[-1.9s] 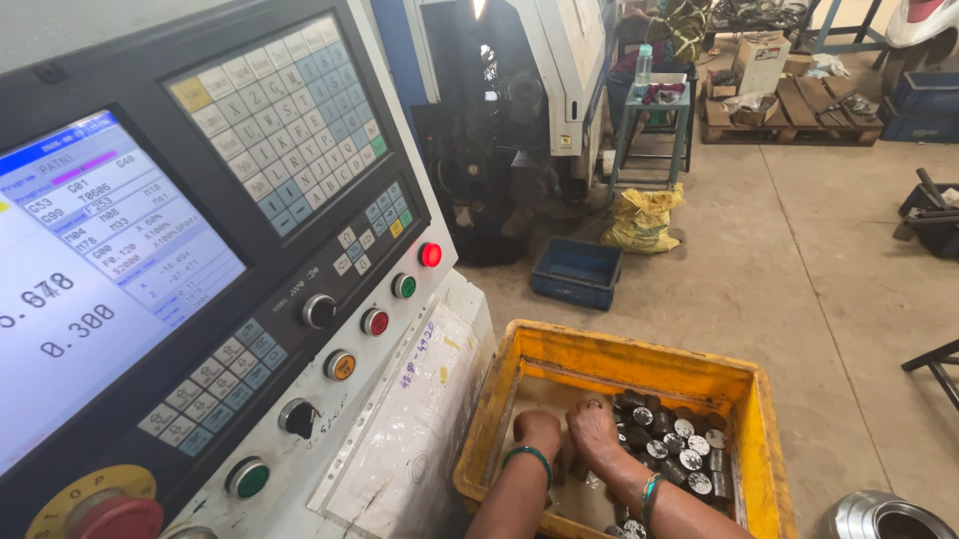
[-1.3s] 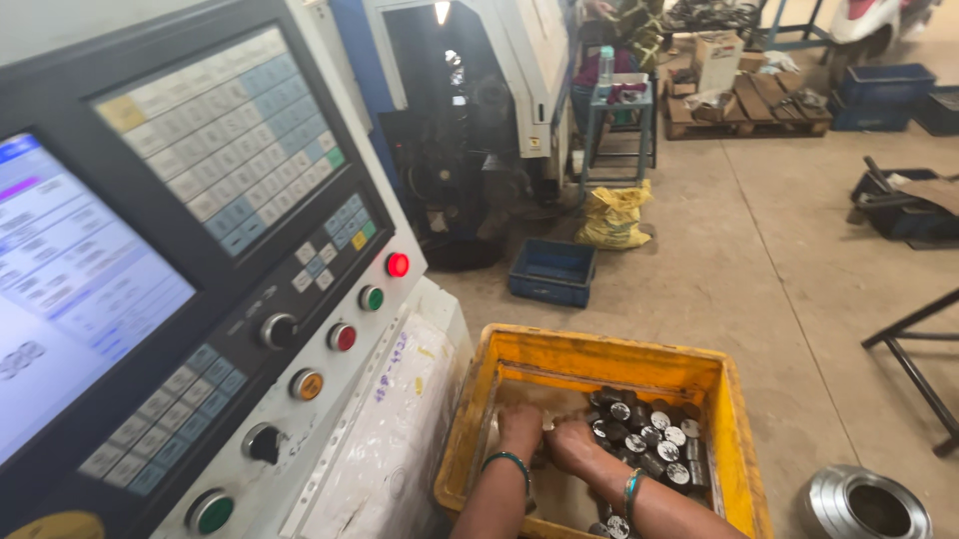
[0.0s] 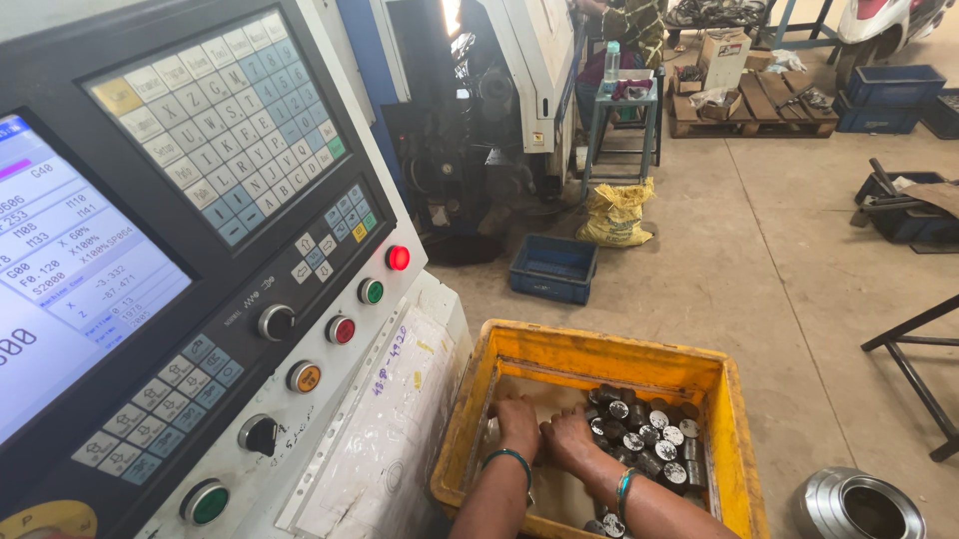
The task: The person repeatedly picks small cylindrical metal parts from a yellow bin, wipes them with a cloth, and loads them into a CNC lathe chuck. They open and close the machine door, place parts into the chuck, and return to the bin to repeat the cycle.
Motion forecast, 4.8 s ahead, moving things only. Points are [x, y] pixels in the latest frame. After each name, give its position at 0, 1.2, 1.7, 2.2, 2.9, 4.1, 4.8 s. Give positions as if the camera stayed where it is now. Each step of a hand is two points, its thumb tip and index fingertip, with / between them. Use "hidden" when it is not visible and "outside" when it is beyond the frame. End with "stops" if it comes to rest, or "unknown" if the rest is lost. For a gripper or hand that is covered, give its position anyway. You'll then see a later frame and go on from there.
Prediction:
dark cylindrical metal blank: hidden [527, 428] outside hidden hidden hidden hidden
dark cylindrical metal blank: hidden [579, 408] outside hidden hidden hidden hidden
dark cylindrical metal blank: hidden hidden hidden hidden [537, 451] [546, 417] hidden
left hand: [521, 416]/[515, 409] [528, 441]/[516, 416] outside outside [530, 442]/[531, 429] [530, 428]/[526, 420] [529, 443]/[523, 433]
right hand: [540, 455]/[548, 436] [575, 430]/[583, 400] outside outside [596, 406]/[598, 407] [556, 434]/[554, 432] [555, 463]/[551, 451]

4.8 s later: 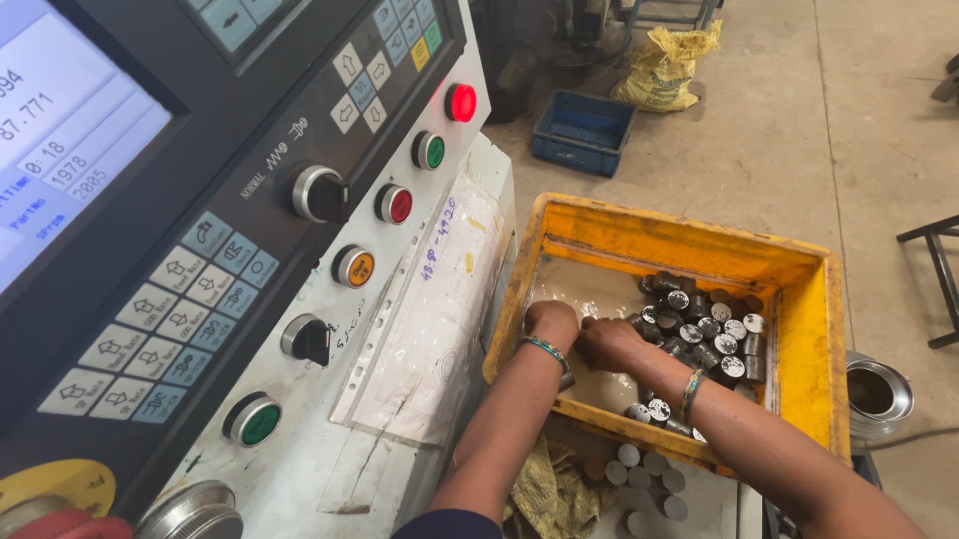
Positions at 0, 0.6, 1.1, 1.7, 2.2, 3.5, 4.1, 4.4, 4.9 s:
dark cylindrical metal blank: hidden hidden hidden hidden [606, 322] outside stops
dark cylindrical metal blank: hidden hidden hidden [602, 325] [670, 378] outside stops
dark cylindrical metal blank: hidden hidden hidden hidden hidden hidden [596, 313] [575, 308] [575, 308]
left hand: [561, 335]/[554, 324] [563, 344]/[556, 331] [562, 348]/[555, 332] [561, 353]/[556, 333] [606, 342]/[587, 316] [561, 432]/[558, 415] [561, 369]/[555, 355] stops
right hand: [591, 358]/[587, 345] [595, 335]/[594, 329] [588, 353]/[591, 337] [604, 335]/[608, 323] [663, 401]/[658, 358] [678, 288]/[686, 279] [614, 296]/[613, 289] [618, 318]/[613, 303] [594, 336]/[582, 319]

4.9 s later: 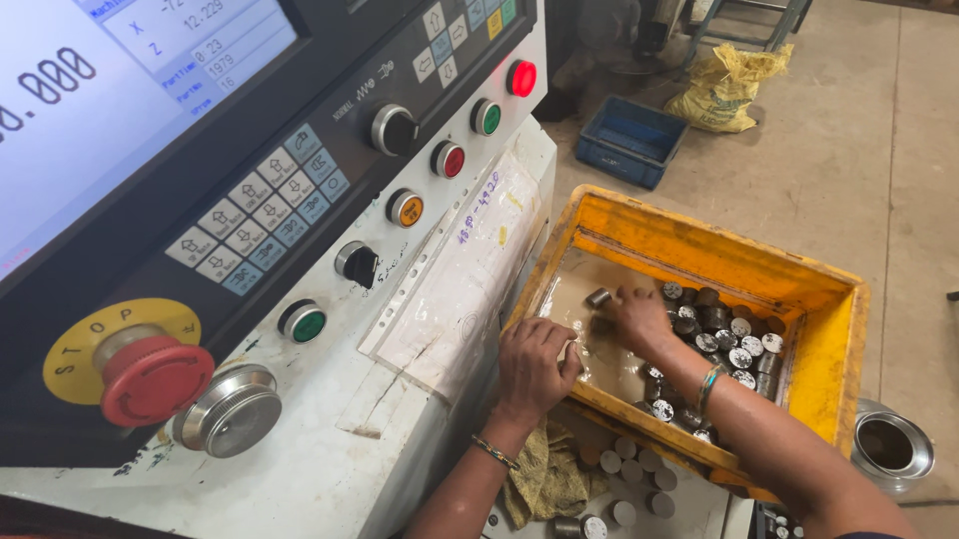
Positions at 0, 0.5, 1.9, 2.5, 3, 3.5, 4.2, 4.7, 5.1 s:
dark cylindrical metal blank: hidden hidden [630, 495] [609, 502] outside outside [5, 515] outside outside
left hand: [573, 345]/[570, 335] [580, 369]/[579, 354] outside [105, 519]/[110, 499] outside outside outside outside outside
right hand: [612, 331]/[603, 314] [602, 298]/[595, 287] [627, 505]/[623, 481] [587, 513]/[601, 479] outside outside outside outside outside

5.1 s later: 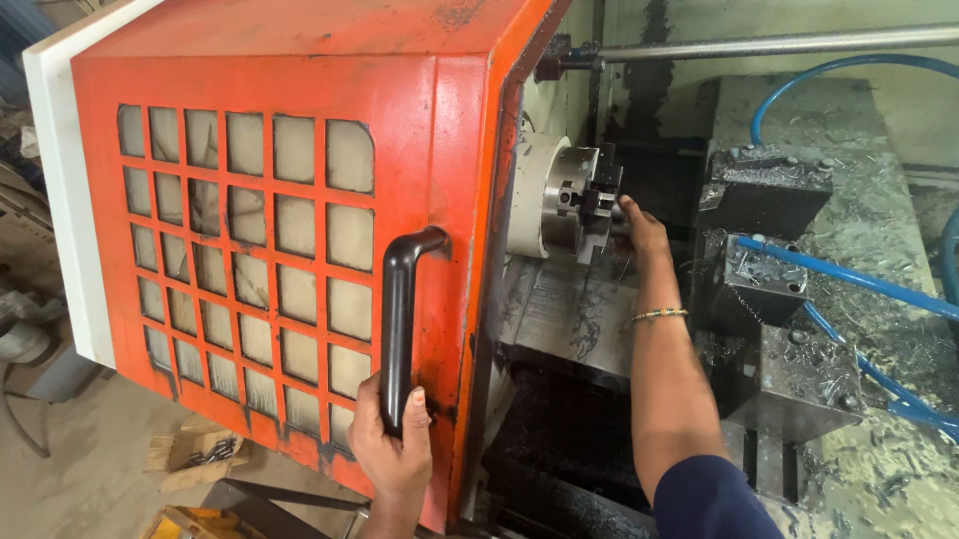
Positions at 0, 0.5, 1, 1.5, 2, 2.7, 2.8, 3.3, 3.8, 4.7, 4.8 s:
dark cylindrical metal blank: [625, 234] [627, 212] [619, 206] stops
left hand: [418, 386]/[405, 377] [418, 384]/[403, 376] [420, 386]/[404, 374] [418, 384]/[399, 370] [414, 385]/[389, 368] stops
right hand: [627, 199]/[622, 213] [643, 204]/[638, 203] [630, 208]/[633, 197] [632, 204]/[630, 206] [636, 193]/[632, 217] [633, 194]/[628, 219] [633, 194]/[628, 219] [632, 194]/[627, 219] [630, 197]/[627, 221] [628, 199]/[623, 214] [626, 203]/[623, 211]

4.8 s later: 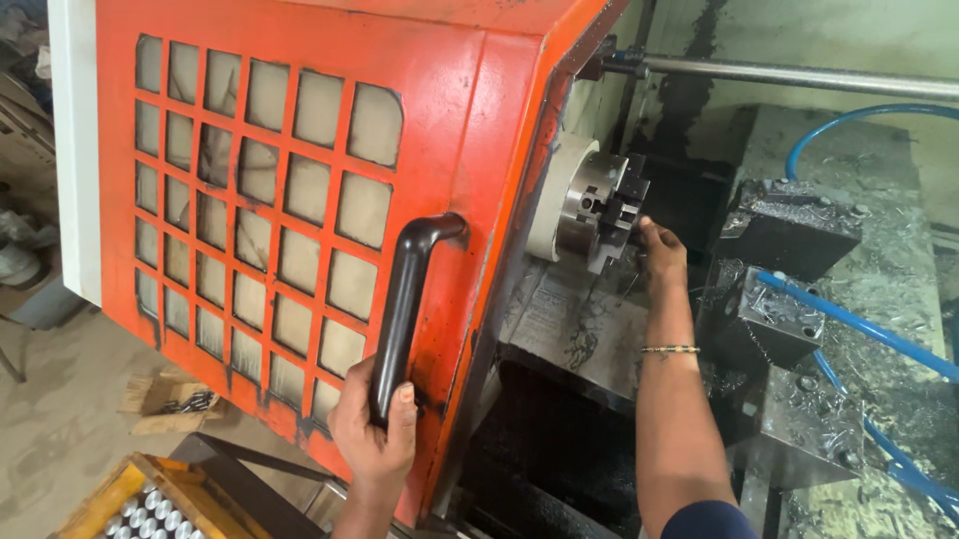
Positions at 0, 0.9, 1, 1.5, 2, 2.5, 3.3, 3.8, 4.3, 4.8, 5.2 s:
red sliding lathe door with grid window: [240, 214] [245, 200] [242, 188] [353, 203] [417, 245] [490, 280] [298, 471] stops
dark cylindrical metal blank: [635, 223] [572, 246] [572, 246] hidden hidden hidden hidden hidden hidden hidden hidden
shiny machined metal cylinder: hidden [586, 430] [608, 477] outside outside outside outside [335, 523] [61, 529] outside outside
left hand: [407, 380]/[390, 359] [402, 357]/[401, 344] [387, 347]/[387, 334] [418, 353]/[418, 341] [601, 465]/[594, 423] outside/[760, 511] outside outside/[329, 492] outside/[80, 505] outside outside
right hand: [648, 219]/[644, 226] [597, 396]/[586, 392] [624, 444]/[610, 435] outside outside outside outside outside/[362, 475] outside/[29, 508] outside outside

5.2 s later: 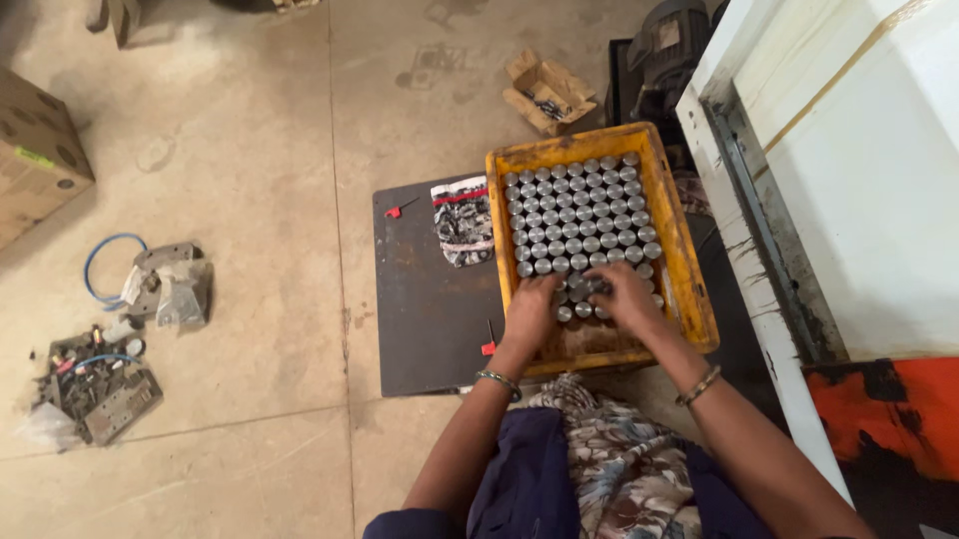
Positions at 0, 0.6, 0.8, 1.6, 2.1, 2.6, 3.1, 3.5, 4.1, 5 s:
shiny machined metal cylinder: [595, 286] [582, 279] [578, 282] [542, 292] hidden hidden hidden hidden hidden hidden
left hand: [554, 303]/[562, 278] [538, 293]/[547, 275] [525, 291]/[530, 264] [530, 295]/[536, 270] [543, 298]/[546, 277] [566, 308]/[572, 299] [945, 447]/outside unknown
right hand: [593, 302]/[591, 280] [586, 291]/[581, 270] [578, 293]/[573, 271] [545, 302]/[542, 282] [561, 306]/[563, 285] [619, 327]/[617, 306] [850, 453]/[877, 440] outside outside outside

